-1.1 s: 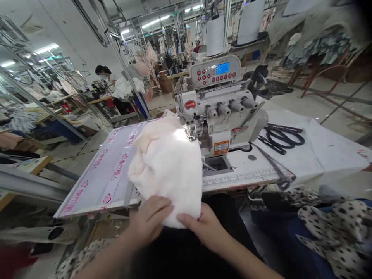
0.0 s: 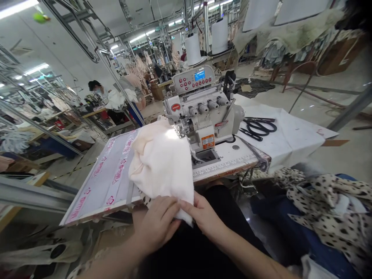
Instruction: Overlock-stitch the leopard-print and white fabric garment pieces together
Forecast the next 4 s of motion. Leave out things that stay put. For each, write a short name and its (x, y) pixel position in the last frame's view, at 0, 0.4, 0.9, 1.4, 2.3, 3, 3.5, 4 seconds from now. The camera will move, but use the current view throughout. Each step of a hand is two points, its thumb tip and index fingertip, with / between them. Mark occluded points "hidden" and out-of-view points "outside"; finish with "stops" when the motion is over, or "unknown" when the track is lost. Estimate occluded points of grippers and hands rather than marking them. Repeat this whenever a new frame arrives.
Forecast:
white and leopard-print garment: (163, 167) (158, 168) (154, 161) (148, 158) (162, 183) (166, 190) stops
left hand: (178, 221)/(181, 205) (139, 186)/(143, 180) (150, 160)/(143, 151) (120, 155)/(114, 171) (174, 236)/(179, 232) (184, 264)/(195, 259) (186, 268)/(201, 270) (189, 271)/(204, 270)
right hand: (181, 202)/(177, 193) (183, 190)/(191, 165) (159, 166)/(158, 159) (145, 189)/(145, 180) (185, 255)/(186, 262) outside (205, 270)/outside (211, 268)/outside

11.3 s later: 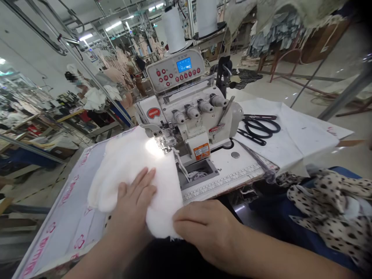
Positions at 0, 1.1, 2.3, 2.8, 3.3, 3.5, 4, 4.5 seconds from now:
white and leopard-print garment: (135, 178) (120, 161) (111, 163) (112, 164) (112, 163) (113, 163) (114, 173) (55, 203)
left hand: (152, 203)/(154, 195) (146, 161)/(155, 153) (160, 166)/(166, 161) (159, 168)/(168, 164) (155, 161)/(163, 157) (152, 148)/(158, 147) (132, 139)/(134, 140) (19, 257)/(42, 248)
right hand: (184, 226)/(177, 237) (173, 160)/(165, 163) (172, 164)/(169, 167) (176, 167)/(167, 168) (172, 165)/(168, 165) (190, 169)/(182, 165) (197, 172)/(194, 174) (90, 237)/(83, 208)

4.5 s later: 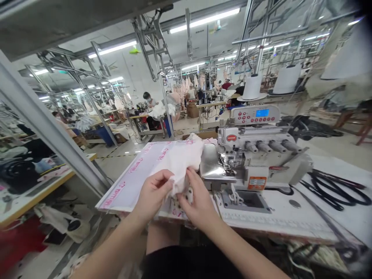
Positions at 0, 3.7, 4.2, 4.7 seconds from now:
white and leopard-print garment: (180, 164) outside outside outside
right hand: (184, 193)/(184, 175) outside (215, 250)/(210, 247) outside/(214, 270)

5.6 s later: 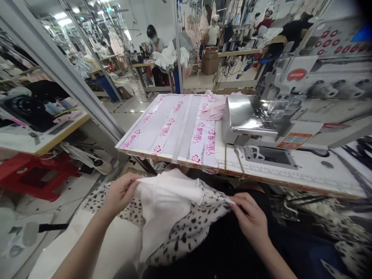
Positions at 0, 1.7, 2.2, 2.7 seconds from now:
white and leopard-print garment: (174, 213) (73, 220) outside (84, 261)
left hand: (136, 182)/(141, 181) outside unknown

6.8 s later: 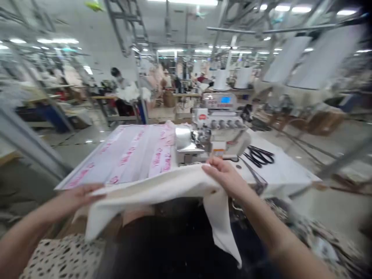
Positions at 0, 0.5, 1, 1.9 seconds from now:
white fabric piece: (169, 190) (172, 190) (178, 177) (184, 172)
left hand: (106, 192)/(109, 194) (180, 137)/(180, 129) (186, 137)/(186, 129) (190, 151)/(194, 145)

